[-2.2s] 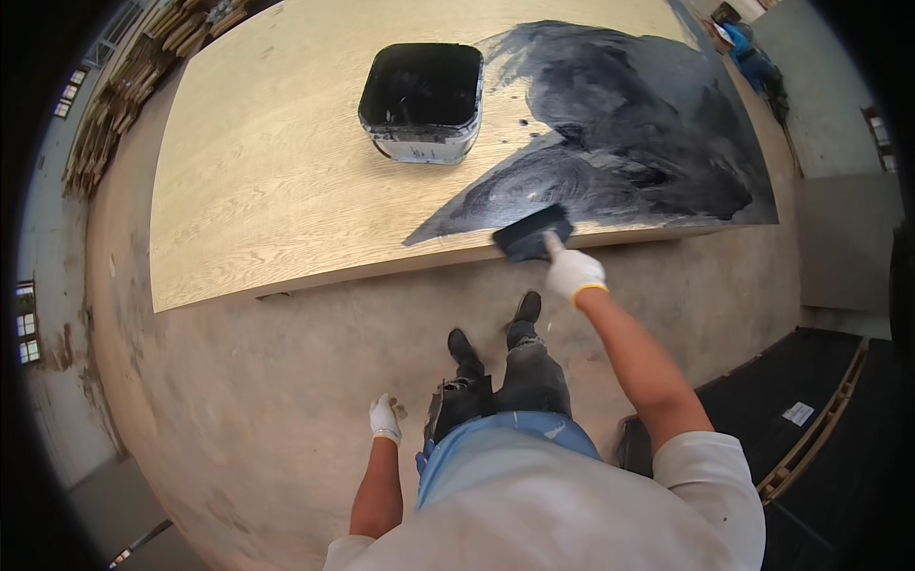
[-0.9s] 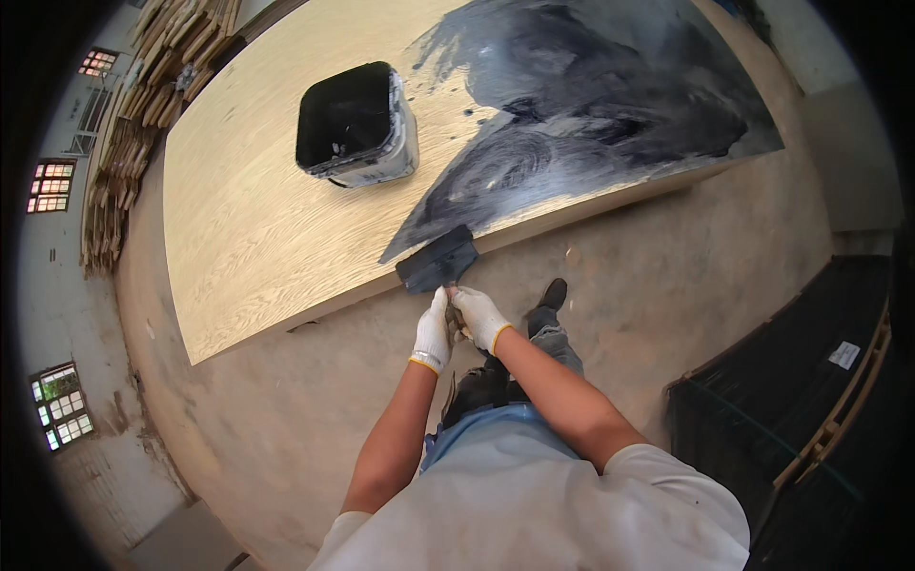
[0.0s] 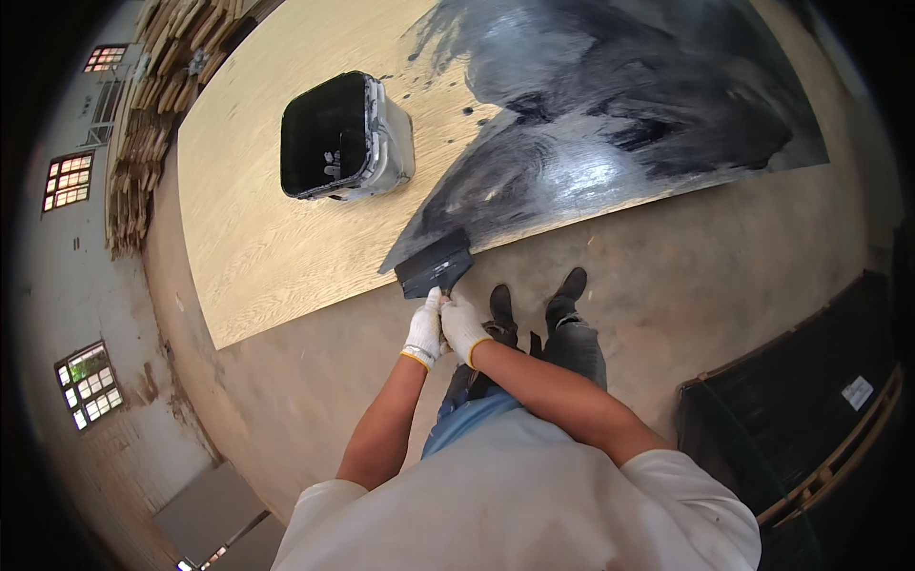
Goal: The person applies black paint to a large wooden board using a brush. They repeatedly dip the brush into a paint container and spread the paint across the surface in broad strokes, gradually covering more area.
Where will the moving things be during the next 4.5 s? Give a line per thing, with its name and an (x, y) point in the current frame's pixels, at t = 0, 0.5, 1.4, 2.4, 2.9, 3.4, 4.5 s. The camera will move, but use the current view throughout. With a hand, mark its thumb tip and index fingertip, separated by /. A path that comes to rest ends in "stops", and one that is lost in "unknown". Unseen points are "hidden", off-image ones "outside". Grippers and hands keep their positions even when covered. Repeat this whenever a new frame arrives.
wide black paint brush: (435, 267) (478, 266) (596, 220) (689, 194) (683, 199) (558, 241) (628, 216)
left hand: (436, 284)/(454, 295) (480, 286)/(497, 308) (602, 240)/(608, 269) (699, 210)/(702, 240) (696, 214)/(695, 243) (561, 263)/(582, 283) (631, 234)/(636, 260)
right hand: (443, 296)/(441, 296) (491, 297)/(480, 297) (605, 254)/(591, 255) (702, 228)/(692, 225) (699, 232)/(689, 232) (574, 274)/(562, 277) (639, 242)/(628, 250)

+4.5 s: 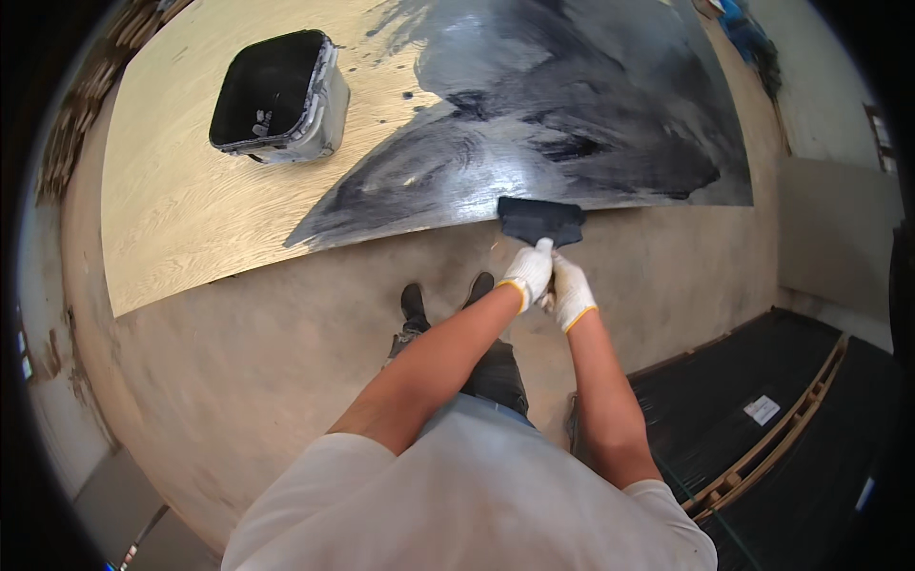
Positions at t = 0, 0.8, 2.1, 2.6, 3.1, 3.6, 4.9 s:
wide black paint brush: (540, 223) (465, 233) (427, 243) (293, 254) (428, 212) (411, 182) (581, 128)
left hand: (542, 239)/(542, 266) (470, 253)/(479, 280) (427, 263)/(440, 288) (297, 272)/(313, 289) (429, 225)/(433, 258) (417, 210)/(433, 232) (579, 147)/(569, 176)
right hand: (547, 250)/(535, 255) (478, 265)/(467, 264) (438, 275)/(423, 275) (303, 281)/(297, 288) (433, 240)/(424, 240) (423, 214)/(410, 227) (585, 156)/(572, 155)

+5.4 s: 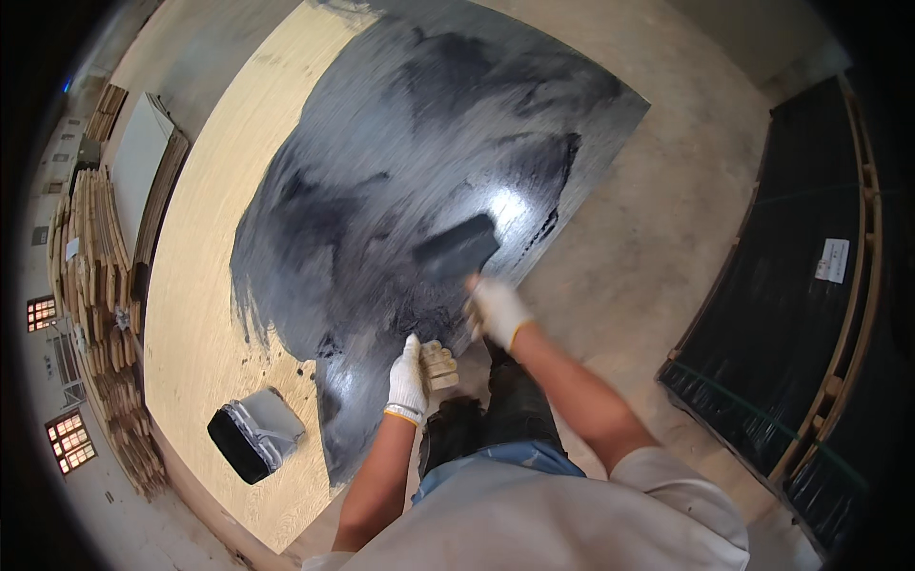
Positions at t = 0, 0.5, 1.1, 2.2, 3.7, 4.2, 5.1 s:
wide black paint brush: (457, 250) (570, 134) (469, 317) (515, 256) (456, 350) (325, 364) (222, 484)
square paint bucket: (254, 435) (254, 435) (254, 435) (254, 435) (241, 429) (254, 461) (240, 486)
left hand: (414, 336)/(442, 346) (399, 403)/(415, 407) (357, 469)/(371, 468) (322, 499)/(331, 497) (261, 462)/(262, 453) (279, 495)/(271, 473) (270, 507)/(261, 492)
right hand: (472, 275)/(470, 294) (602, 151)/(608, 128) (482, 350)/(494, 320) (513, 285)/(525, 261) (468, 387)/(480, 353) (350, 393)/(344, 361) (238, 496)/(234, 486)

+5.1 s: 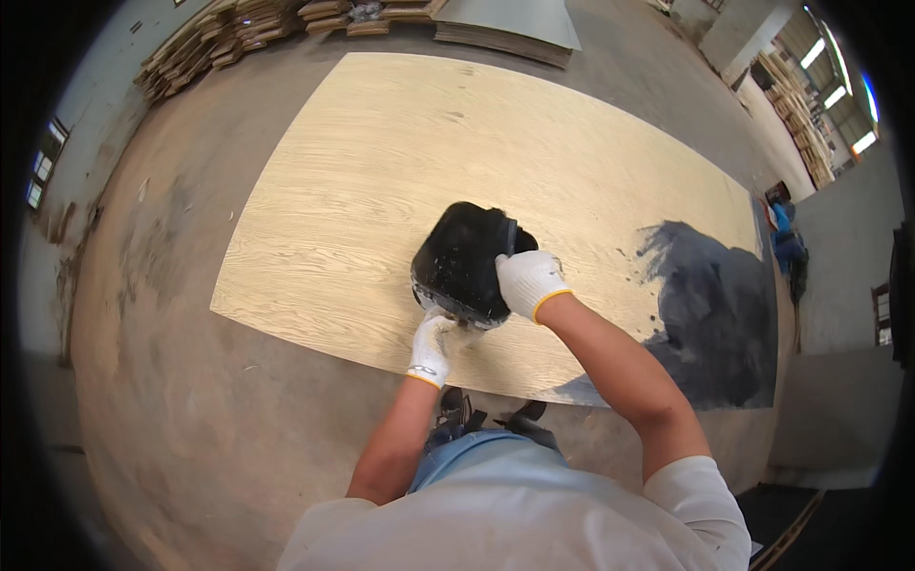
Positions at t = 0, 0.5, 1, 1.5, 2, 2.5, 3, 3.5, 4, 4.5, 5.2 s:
wide black paint brush: (506, 246) (449, 272) (416, 238) (427, 213) (582, 341) (637, 220) (584, 334) (642, 316) (653, 331) (592, 370) (577, 394)
square paint bucket: (469, 266) (441, 269) (408, 247) (390, 235) stops
left hand: (449, 324)/(454, 299) (420, 318)/(426, 291) (392, 302)/(397, 280) (360, 285)/(368, 264) (346, 334)/(351, 329) (436, 445)/(439, 443) (409, 403)/(400, 403) (376, 369)/(351, 374) (368, 344)/(345, 358) stops
right hand: (514, 281)/(510, 268) (475, 277)/(466, 275) (435, 260)/(435, 257) (459, 252)/(447, 227) (610, 368)/(595, 347) (646, 240)/(641, 232) (612, 358)/(600, 338) (643, 345)/(645, 321) (643, 362)/(647, 344) (620, 390)/(613, 371) (582, 424)/(582, 400)

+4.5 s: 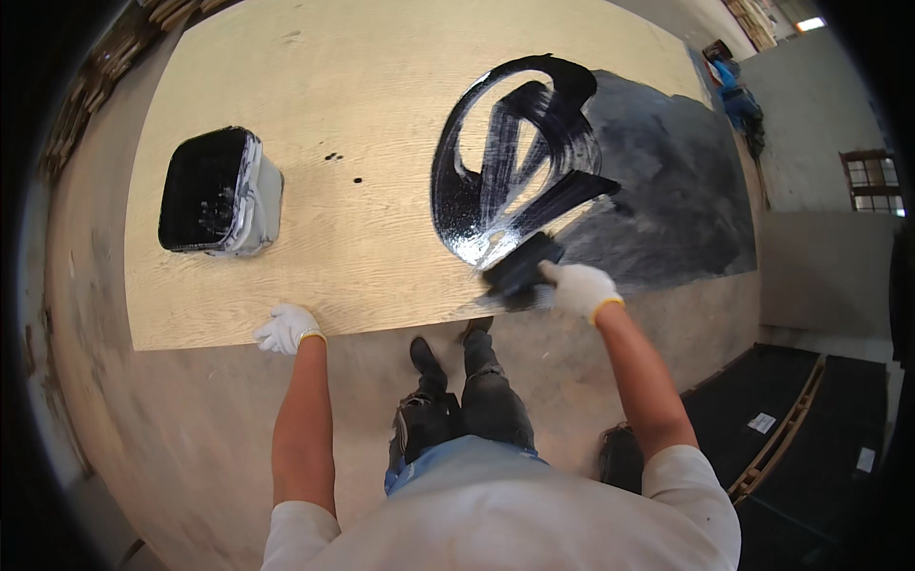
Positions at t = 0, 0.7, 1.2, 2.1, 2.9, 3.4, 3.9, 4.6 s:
wide black paint brush: (523, 266) (512, 300) (505, 308) (599, 213) (503, 134) (597, 90) (531, 93) (521, 118)
left hand: (273, 313)/(257, 338) (273, 308)/(249, 334) (273, 308)/(251, 330) (271, 308)/(251, 327) (299, 250)/(279, 273) stops
right hand: (567, 284)/(552, 260) (528, 337)/(523, 305) (514, 355)/(513, 318) (592, 245)/(592, 226) (534, 168)/(517, 145) (602, 111)/(604, 96) (551, 118)/(536, 99) (549, 148)/(533, 124)

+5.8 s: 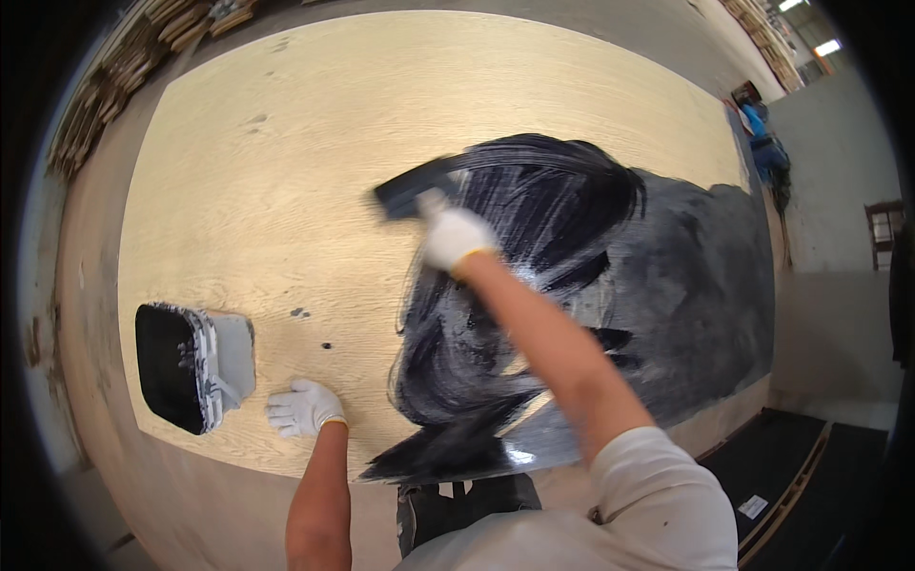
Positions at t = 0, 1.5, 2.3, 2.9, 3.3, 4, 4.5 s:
wide black paint brush: (417, 191) (506, 393) (476, 407) (616, 191) (532, 359) (447, 454) (474, 443)
left hand: (291, 388)/(267, 404) (299, 374)/(267, 391) (310, 384)/(273, 375) (314, 396)/(280, 382) (311, 398)/(276, 385) (314, 385)/(279, 364) (311, 398)/(284, 370)
right hand: (435, 227)/(437, 207) (522, 437)/(529, 397) (496, 449)/(505, 409) (620, 241)/(630, 219) (540, 405)/(549, 358) (452, 496)/(475, 462) (480, 482)/(494, 447)

